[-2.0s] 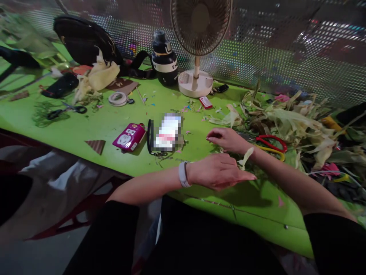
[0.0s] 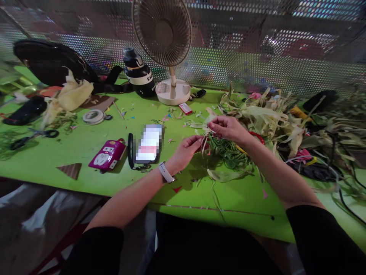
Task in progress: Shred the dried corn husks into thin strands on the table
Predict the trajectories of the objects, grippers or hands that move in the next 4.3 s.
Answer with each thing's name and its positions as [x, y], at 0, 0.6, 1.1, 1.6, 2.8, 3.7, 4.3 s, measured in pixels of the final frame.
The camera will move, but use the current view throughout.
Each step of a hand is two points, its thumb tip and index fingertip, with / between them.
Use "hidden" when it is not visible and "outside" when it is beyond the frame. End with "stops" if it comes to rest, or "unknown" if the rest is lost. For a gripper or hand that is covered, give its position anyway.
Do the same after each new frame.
small pale corn husk piece: [205, 141] [209, 137] [205, 135] [207, 134] [206, 136] [205, 133] [202, 129]
thin corn husk strand: [206, 132] [226, 138] [228, 130] hidden hidden hidden hidden
left hand: [207, 140]/[206, 140] [204, 138]/[206, 140] [204, 137]/[206, 140] [203, 138]/[206, 140] [207, 137]/[206, 145] [200, 134]/[198, 149] [202, 139]/[202, 146]
right hand: [207, 126]/[211, 129] [203, 133]/[207, 136] [207, 136]/[212, 136] [205, 134]/[210, 136] [208, 123]/[206, 128] [208, 123]/[207, 128] [205, 127]/[203, 132]

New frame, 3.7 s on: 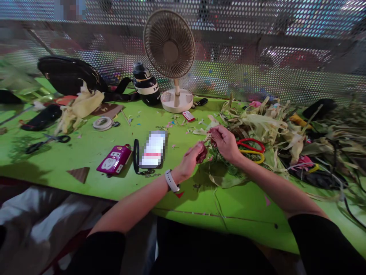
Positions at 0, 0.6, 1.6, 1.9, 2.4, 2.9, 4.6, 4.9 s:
small pale corn husk piece: [208, 139] [204, 135] [205, 133] [205, 135] [200, 137] [204, 138] [205, 149] [200, 147]
long curved pale green husk leaf: [227, 182] [227, 182] [227, 182] [227, 182] [227, 182] [227, 182] [169, 63] hidden
left hand: [203, 140]/[201, 154] [205, 145]/[205, 152] [203, 146]/[206, 150] [197, 143]/[203, 145] [204, 153]/[212, 154] [206, 153]/[209, 159] [210, 150]/[207, 150] [205, 145]/[205, 142]
right hand: [210, 130]/[209, 134] [207, 134]/[205, 138] [213, 129]/[208, 123] [218, 123]/[213, 116] [198, 137]/[203, 151] [208, 135]/[208, 138] [186, 105]/[184, 87] [193, 126]/[190, 122]

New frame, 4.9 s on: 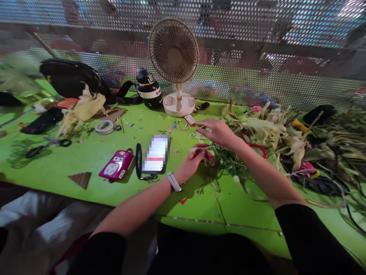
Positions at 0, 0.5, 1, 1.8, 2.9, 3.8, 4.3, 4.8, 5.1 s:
small pale corn husk piece: [203, 152] [203, 147] [205, 147] [214, 156] [211, 153] [210, 153] [205, 149] [203, 145] [202, 144]
left hand: [209, 151]/[208, 148] [203, 147]/[204, 143] [205, 149]/[206, 145] [211, 162]/[215, 154] [209, 158]/[207, 154] [210, 159]/[210, 151] [204, 148]/[202, 145] stops
right hand: [197, 131]/[193, 127] [210, 145]/[206, 146] [208, 150]/[208, 151] [212, 146]/[211, 150] [214, 151]/[212, 150] [213, 145]/[212, 148] [212, 140]/[209, 149] [216, 144]/[216, 145] [203, 160]/[205, 160]

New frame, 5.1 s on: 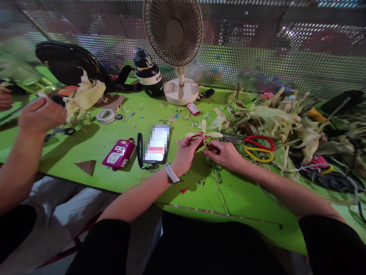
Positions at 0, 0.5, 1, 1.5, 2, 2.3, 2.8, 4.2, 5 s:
small pale corn husk piece: [204, 134] [204, 135] [207, 138] [208, 138] [209, 140] [211, 142] [210, 142] [210, 142] [211, 139]
left hand: [205, 138]/[202, 135] [207, 139]/[202, 134] [210, 142]/[207, 139] [209, 143]/[208, 138] [208, 142]/[207, 137] [207, 142]/[206, 137] [209, 142]/[206, 137] [213, 147]/[209, 143] [212, 143]/[209, 138]
right hand: [204, 151]/[207, 151] [208, 147]/[205, 147] [213, 145]/[209, 143] [212, 142]/[209, 140] [213, 141]/[212, 138] [212, 140]/[212, 136] [211, 139]/[212, 135] [212, 138]/[213, 139] [213, 134]/[216, 135]

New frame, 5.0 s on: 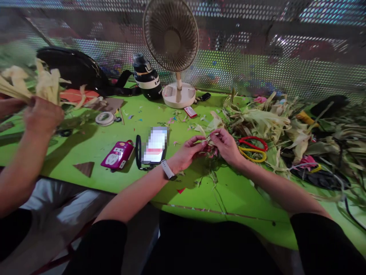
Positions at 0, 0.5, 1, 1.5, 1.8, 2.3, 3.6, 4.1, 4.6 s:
small pale corn husk piece: [207, 141] [216, 126] [212, 138] stops
left hand: [208, 145]/[205, 140] [219, 130]/[213, 127] [213, 139]/[209, 139] [214, 145]/[210, 147] [212, 146]/[209, 148] [213, 145]/[211, 139] [213, 144]/[212, 139] [214, 144]/[212, 141] [212, 141]/[210, 138]
right hand: [209, 136]/[212, 137] [218, 125]/[218, 126] [210, 136]/[212, 139] [214, 145]/[213, 148] [213, 145]/[211, 149] [215, 137]/[215, 141] [217, 137]/[220, 143] [217, 138]/[218, 144] [215, 140]/[216, 142]

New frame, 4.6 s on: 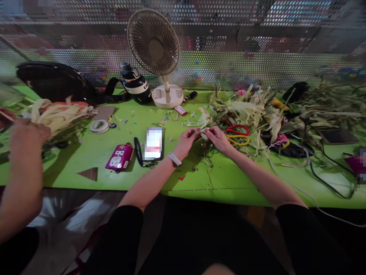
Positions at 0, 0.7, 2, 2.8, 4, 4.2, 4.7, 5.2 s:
left hand: [202, 132]/[200, 131] [207, 138]/[207, 136] [202, 132]/[200, 131] [204, 135]/[203, 134] [200, 130]/[202, 135] [201, 131]/[202, 138] stops
right hand: [205, 131]/[206, 134] [208, 131]/[207, 133] [214, 124]/[212, 122] [207, 131]/[211, 133] [207, 134]/[204, 136] [206, 135]/[204, 137] [207, 136]/[204, 137] [206, 136]/[206, 134]

